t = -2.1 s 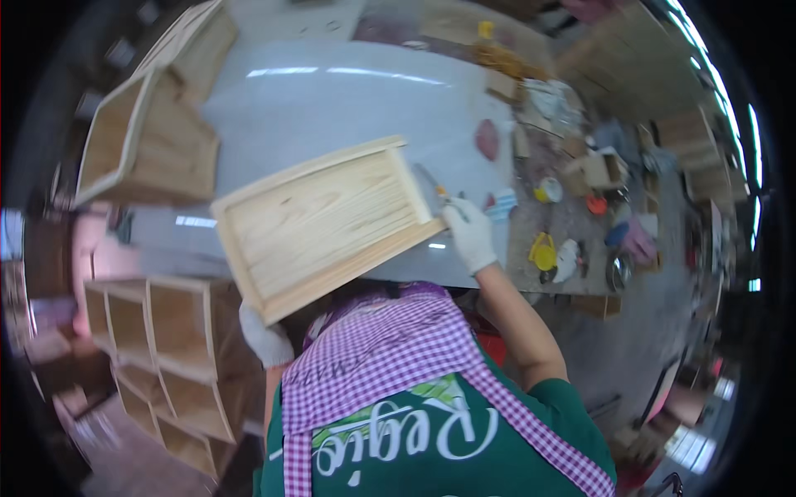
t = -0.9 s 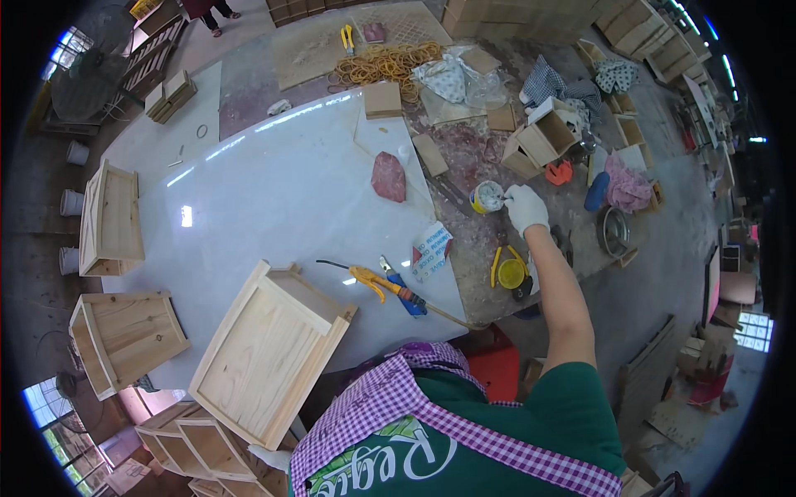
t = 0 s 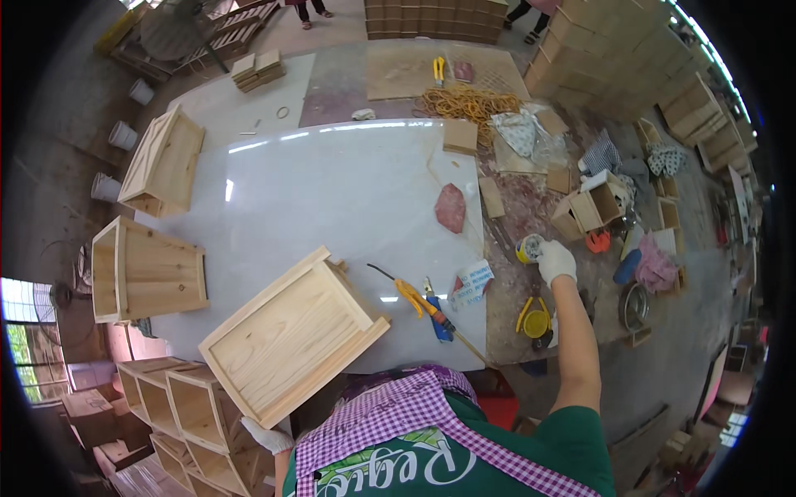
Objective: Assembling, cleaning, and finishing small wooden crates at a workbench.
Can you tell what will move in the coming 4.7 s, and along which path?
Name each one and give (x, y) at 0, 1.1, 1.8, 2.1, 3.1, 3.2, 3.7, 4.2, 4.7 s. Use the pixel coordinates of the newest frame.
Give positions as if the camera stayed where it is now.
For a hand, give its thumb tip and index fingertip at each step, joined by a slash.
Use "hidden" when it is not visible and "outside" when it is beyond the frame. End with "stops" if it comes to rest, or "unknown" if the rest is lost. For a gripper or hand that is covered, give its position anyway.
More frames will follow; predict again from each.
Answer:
tapered wooden crate: (294, 338) (303, 333) (273, 346) (277, 344) (279, 341) (280, 341) (281, 339) (283, 338) (279, 343)
small metal putty knife: (537, 252) (300, 382) (262, 422) (265, 419) (261, 422) (262, 422) (262, 422) (265, 424) (272, 420)
left hand: (241, 420)/(247, 403) (269, 396)/(276, 383) (294, 413)/(283, 400) (292, 411)/(284, 399) (290, 410)/(283, 400) (292, 410)/(285, 401) (293, 409)/(287, 401) stops
right hand: (543, 256)/(543, 251) (315, 379)/(307, 372) (285, 417)/(272, 413) (287, 410)/(274, 408) (283, 410)/(268, 411) (285, 411)/(271, 412) (285, 412)/(272, 413) (286, 412)/(273, 414) (296, 406)/(279, 410)

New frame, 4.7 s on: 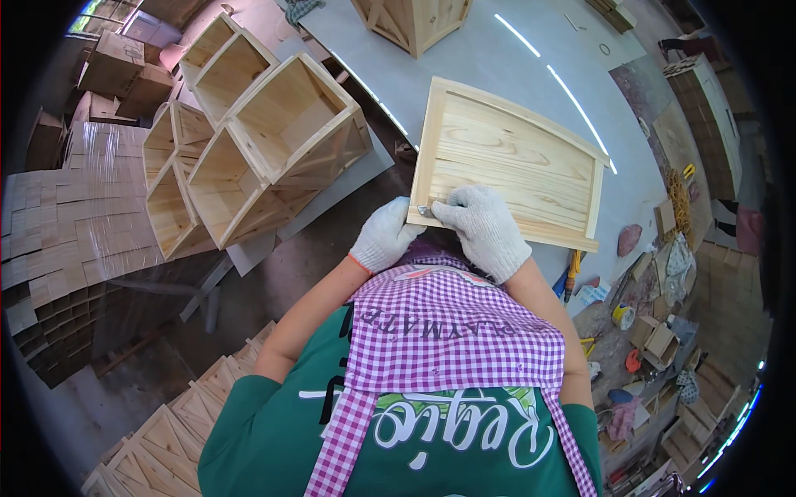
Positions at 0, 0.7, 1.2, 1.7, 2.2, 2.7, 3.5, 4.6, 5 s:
tapered wooden crate: (507, 166) (508, 163) (508, 115) (585, 167) (572, 171) (580, 169) (585, 163) stops
small metal putty knife: (428, 212) (529, 204) (603, 200) (599, 307) (612, 327) (629, 321) stops
red sandpaper with blue-printed white backing: (593, 291) (593, 291) (593, 291) (593, 291) (593, 291) (594, 285) (657, 317) (626, 308) (636, 258)
left hand: (426, 226)/(417, 212) (428, 227)/(423, 208) (510, 200)/(517, 162) (550, 281)/(560, 261) (544, 276)/(542, 218) (573, 248)/(553, 209) (623, 267)/(685, 225) outside unknown
right hand: (458, 226)/(439, 210) (461, 223)/(447, 212) (604, 207)/(604, 188) (598, 308)/(601, 302) (611, 328)/(615, 327) (580, 277)/(603, 282) (633, 359)/(643, 317) (599, 317)/(623, 289) (615, 279)/(632, 251)

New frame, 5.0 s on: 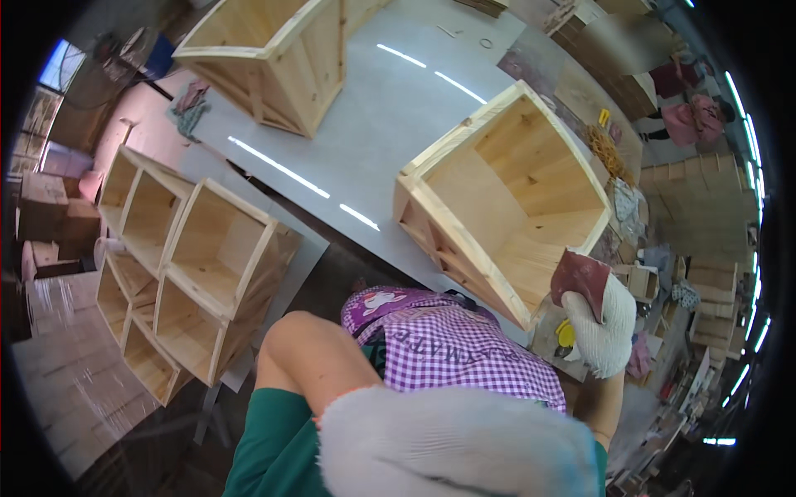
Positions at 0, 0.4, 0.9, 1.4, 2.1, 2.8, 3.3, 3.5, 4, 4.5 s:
tapered wooden crate: (500, 205) (500, 205) (521, 202) (507, 204) (505, 206) (497, 203) (505, 211) (503, 209) (502, 213) (509, 211)
red sandpaper with blue-printed white backing: (580, 281) (614, 268) (534, 322) (578, 282) (625, 229) (607, 306) (521, 333) (592, 245) (635, 215) (606, 199)
left hand: outside outside/(572, 394) (472, 164)/(481, 103) (443, 142)/(469, 99) (446, 137)/(473, 96) (437, 128)/(466, 95) (451, 133)/(483, 95) (448, 129)/(482, 93) (438, 134)/(474, 92) (442, 148)/(471, 103)
right hand: (567, 299)/(574, 269) (589, 284)/(598, 256) (541, 317)/(533, 294) (568, 264)/(575, 250) (593, 237)/(591, 228) (600, 330)/(581, 319) (512, 325)/(518, 318) (538, 267)/(546, 257) (601, 227)/(621, 207) (589, 200)/(582, 178)

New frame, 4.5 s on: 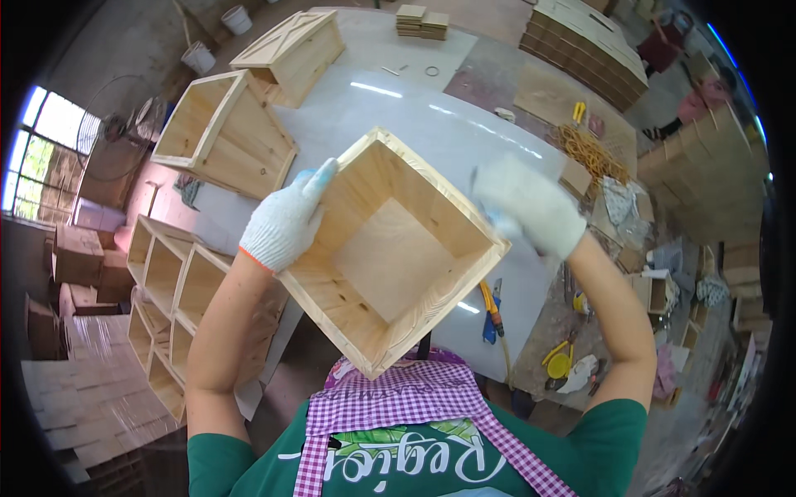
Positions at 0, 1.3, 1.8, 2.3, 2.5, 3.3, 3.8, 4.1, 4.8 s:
tapered wooden crate: (391, 252) (387, 250) (391, 246) (405, 245) (393, 248) (413, 223) (419, 232) (416, 220) (415, 246)
red sandpaper with blue-printed white backing: (495, 214) (446, 65) (476, 241) (549, 151) (501, 185) (303, 215) (369, 102) (245, 297) (383, 143)
left hand: (315, 209)/(331, 162) (321, 213)/(339, 169) (319, 211)/(333, 163) (343, 268)/(349, 226) (384, 338)/(388, 304) (425, 325)/(419, 308) (419, 337)/(423, 323) (430, 329)/(450, 314) (415, 341)/(418, 326)
right hand: (498, 217)/(479, 195) (440, 112)/(426, 103) (493, 223)/(471, 222) (551, 166)/(545, 136) (500, 204)/(498, 177) (331, 232)/(308, 201) (375, 130)/(365, 94) (279, 300)/(247, 285) (414, 136)/(376, 132)

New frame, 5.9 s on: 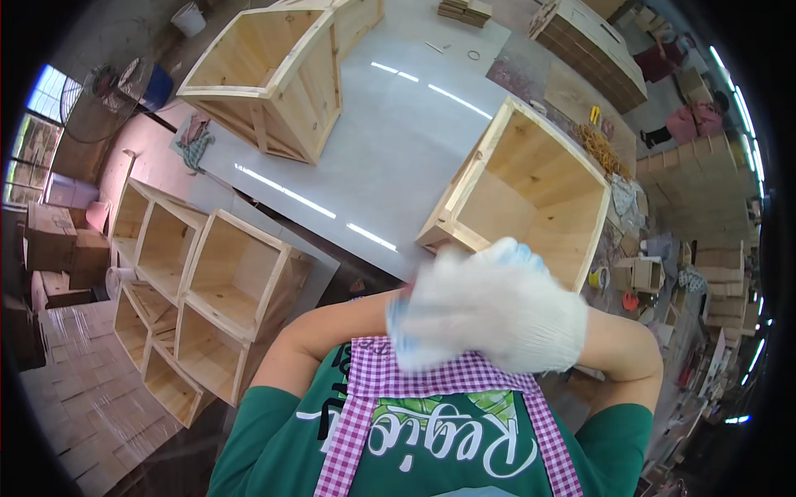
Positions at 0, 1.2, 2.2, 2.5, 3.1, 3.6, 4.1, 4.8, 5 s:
tapered wooden crate: (520, 201) (501, 158) (427, 222) (413, 225) (421, 221) (412, 220) (413, 225) (417, 245) (419, 237)
red sandpaper with blue-printed white backing: (404, 326) hidden (528, 184) (497, 158) (355, 155) (489, 149) (528, 237) (428, 144) (470, 226)
left hand: (532, 282)/(536, 273) (437, 193)/(452, 176) (358, 199)/(350, 199) (352, 205)/(344, 205) (342, 206)/(334, 204) (341, 191)/(335, 192) (366, 142)/(360, 148) (404, 139)/(393, 143) (403, 138)/(392, 144)
right hand: (471, 332)/(432, 312) (547, 226)/(552, 204) (529, 203)/(528, 175) (505, 179)/(496, 150) (363, 178)/(348, 163) (506, 163)/(492, 143) (522, 253)/(518, 232) (440, 160)/(428, 141) (481, 239)/(473, 220)

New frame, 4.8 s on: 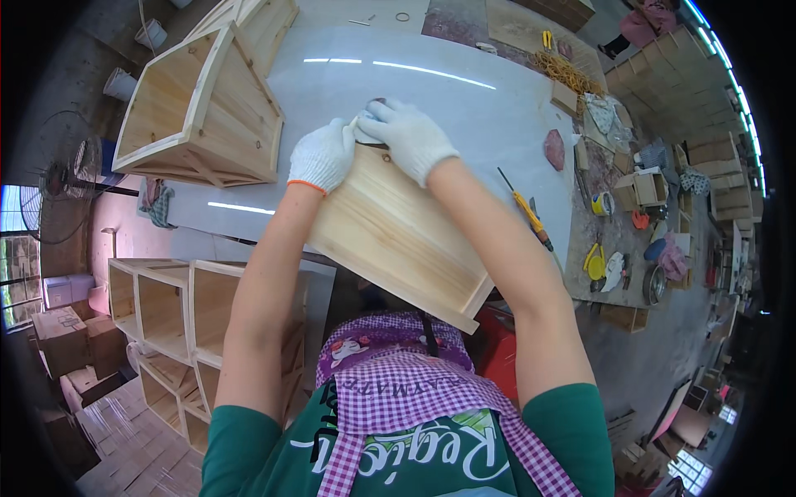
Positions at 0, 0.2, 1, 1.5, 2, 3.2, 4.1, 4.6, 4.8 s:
tapered wooden crate: (400, 230) (400, 220) (383, 228) (371, 242) (358, 243) (359, 243) (400, 223) stops
small metal putty knife: hidden hidden hidden hidden (604, 199) (601, 210) (468, 166) (450, 174) (450, 175)
red sandpaper with blue-printed white backing: (374, 122) (448, 193) (513, 230) (520, 246) stops
left hand: (349, 125)/(341, 133) (348, 124)/(340, 134) (317, 131)/(299, 153) (289, 153)/(277, 164) (283, 143)/(270, 158) (282, 144)/(269, 158) (323, 135)/(314, 148) stops
right hand: (393, 134)/(373, 119) (465, 204)/(450, 185) (510, 253)/(507, 227) (531, 247)/(523, 234) (595, 209)/(600, 200) (605, 210)/(604, 208) (482, 169)/(472, 154) (465, 176)/(453, 163) (466, 175)/(453, 165)

